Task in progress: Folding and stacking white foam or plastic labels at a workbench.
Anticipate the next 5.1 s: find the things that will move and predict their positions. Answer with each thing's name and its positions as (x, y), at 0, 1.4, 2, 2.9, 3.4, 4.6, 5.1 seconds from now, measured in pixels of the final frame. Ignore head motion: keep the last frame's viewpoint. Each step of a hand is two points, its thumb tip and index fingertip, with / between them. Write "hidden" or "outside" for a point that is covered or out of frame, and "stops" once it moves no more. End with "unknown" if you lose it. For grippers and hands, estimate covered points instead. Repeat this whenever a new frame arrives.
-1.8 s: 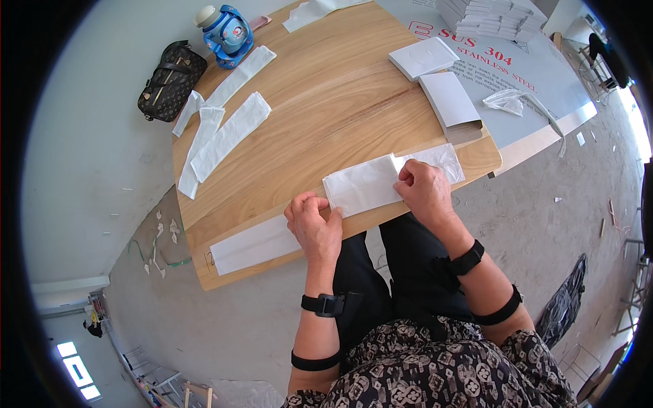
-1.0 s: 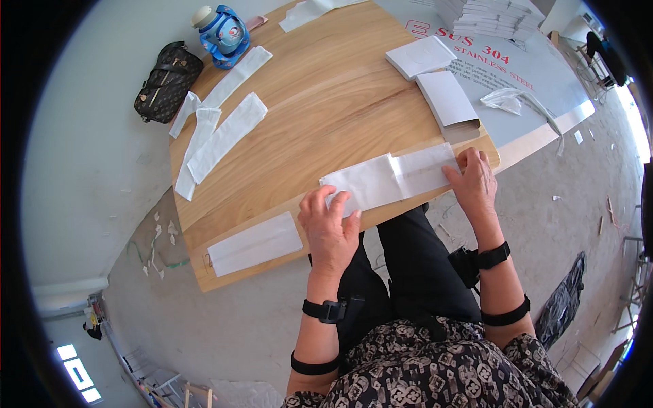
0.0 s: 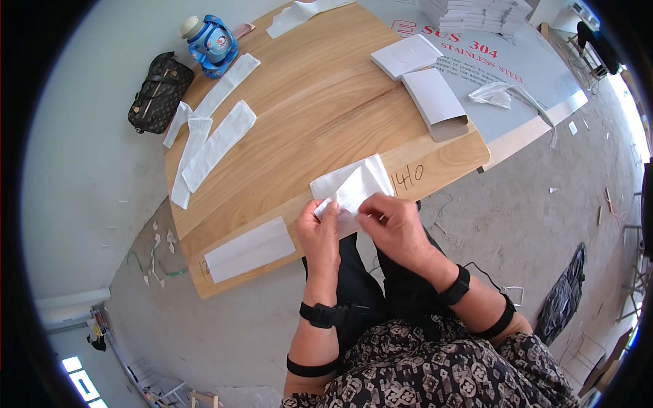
single white foldable label strip: (354, 189) (352, 189) (353, 188) (354, 188) (361, 185) (383, 179) (379, 185)
left hand: (335, 201)/(337, 204) (318, 202)/(312, 202) (315, 204)/(313, 204) (317, 177)/(309, 182) (317, 182)/(311, 183) (321, 207)/(309, 197) (325, 209)/(312, 199)
right hand: (362, 217)/(367, 214) (386, 179)/(389, 181) (390, 179)/(392, 178) (389, 178)/(393, 180) (399, 173)/(402, 178) (413, 173)/(414, 172) (415, 187)/(415, 184)

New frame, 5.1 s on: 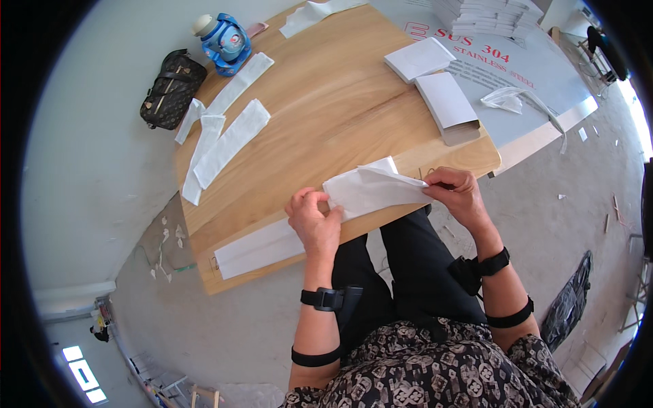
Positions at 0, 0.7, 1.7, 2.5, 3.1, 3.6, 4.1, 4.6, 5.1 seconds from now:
single white foldable label strip: (392, 187) (391, 186) (398, 183) (393, 196) (415, 186) (432, 180) (433, 179) (389, 198) (279, 177)
right hand: (427, 190)/(427, 187) (427, 191)/(427, 189) (425, 181)/(424, 179) (426, 197)/(421, 194) (445, 187)/(443, 185) (461, 179)/(461, 176) (464, 175)/(463, 171) (425, 188)/(423, 182) (409, 183)/(414, 183)

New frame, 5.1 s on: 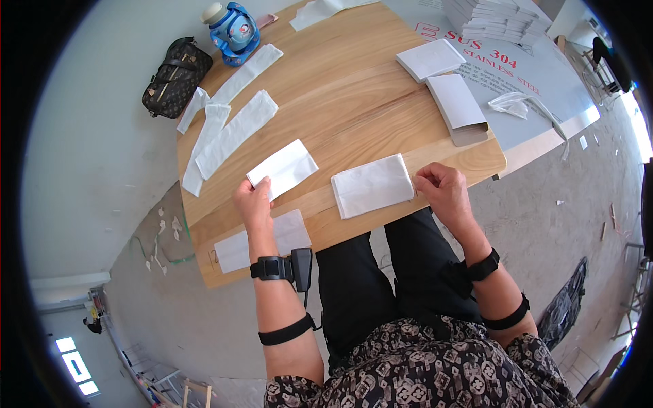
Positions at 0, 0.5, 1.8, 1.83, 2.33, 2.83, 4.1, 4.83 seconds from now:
stack of folded white labels: (372, 186) (368, 181) (372, 198) (373, 198) (375, 206) (392, 209) (409, 205) (414, 199)
left hand: (268, 174)/(265, 175) (357, 204)/(340, 190) (351, 188)/(345, 176) (348, 188)/(343, 176) (317, 197)/(322, 184) (312, 201)/(323, 187) (327, 201)/(334, 175) (320, 203)/(339, 178)
right hand: (416, 181)/(420, 181) (400, 176)/(414, 155) (367, 187)/(362, 177) (370, 184)/(365, 173) (394, 203)/(385, 180) (399, 204)/(390, 181) (386, 202)/(395, 196) (385, 213)/(395, 213)

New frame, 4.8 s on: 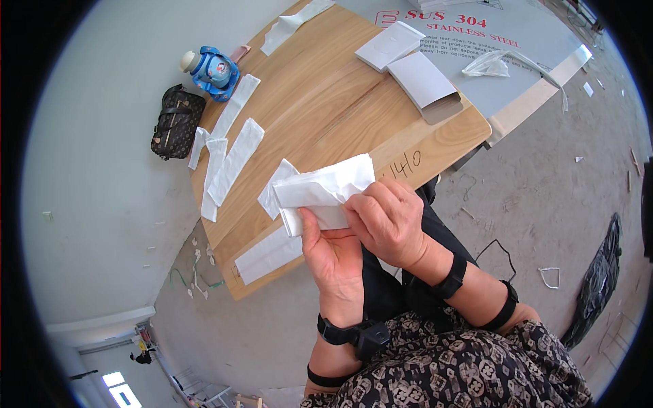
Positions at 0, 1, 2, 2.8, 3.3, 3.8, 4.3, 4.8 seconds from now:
stack of folded white labels: (324, 194) (321, 193) (309, 201) (312, 191) (319, 195) (381, 222) (385, 223) (367, 225)
left hand: (296, 210)/(313, 184) (292, 208)/(306, 181) (284, 210)/(299, 184) (277, 204)/(288, 176) (295, 214)/(283, 184) (393, 256)/(396, 239) (388, 259)/(399, 245) (352, 246)/(348, 224)
right hand: (354, 209)/(359, 206) (357, 221)/(357, 198) (352, 239)/(352, 228) (352, 218)/(362, 216) (383, 193)/(377, 195) (401, 175)/(368, 185) (393, 187)/(372, 188) (397, 178)/(368, 184)

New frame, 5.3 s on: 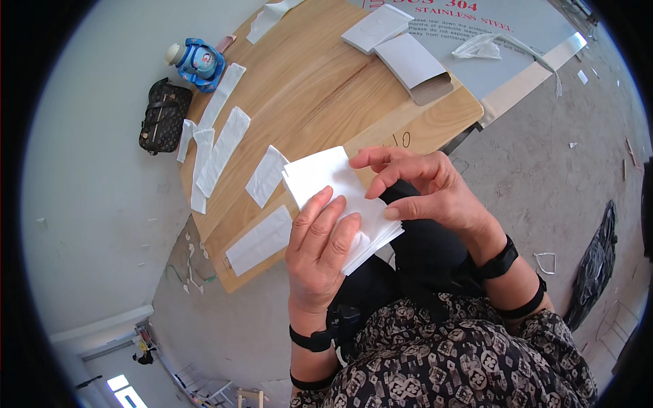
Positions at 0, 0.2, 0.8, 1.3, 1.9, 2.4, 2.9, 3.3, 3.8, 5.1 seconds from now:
stack of folded white labels: (342, 206) (343, 205) (348, 209) (346, 213) (342, 214) (337, 238) (327, 247) (327, 251) (323, 260) (326, 261)
left hand: (354, 233)/(355, 215) (355, 231)/(357, 216) (353, 233)/(357, 213) (341, 224)/(335, 208) (340, 220)/(339, 203) (335, 244)/(334, 236) (323, 253)/(321, 245) (327, 258)/(322, 245) unknown
right hand: (390, 217)/(376, 200) (387, 217)/(379, 207) (371, 195)/(381, 211) (374, 240)/(351, 186) (357, 213)/(354, 204) (373, 233)/(370, 226) (361, 288)/(359, 292) (360, 253)/(356, 240) (357, 254)/(356, 257) (354, 257)/(362, 244)

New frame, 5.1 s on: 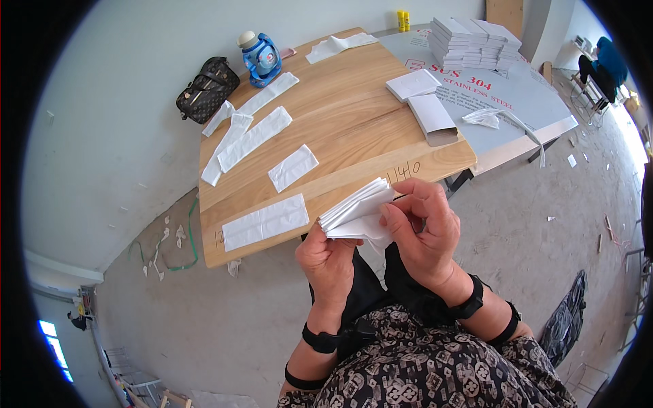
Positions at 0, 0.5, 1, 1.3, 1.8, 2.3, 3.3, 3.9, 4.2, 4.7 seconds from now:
left hand: (354, 224)/(347, 209) (351, 223)/(344, 209) (342, 222)/(336, 208) (349, 224)/(341, 207) (340, 223)/(334, 207) (347, 227)/(339, 208) stops
right hand: (386, 207)/(398, 191) (388, 216)/(396, 214) (374, 240)/(383, 228) (385, 209)/(394, 194) (372, 243)/(374, 233) (383, 213)/(385, 191) (385, 213)/(390, 197) (387, 217)/(394, 210) (388, 208)/(394, 197) (375, 247)/(379, 237)

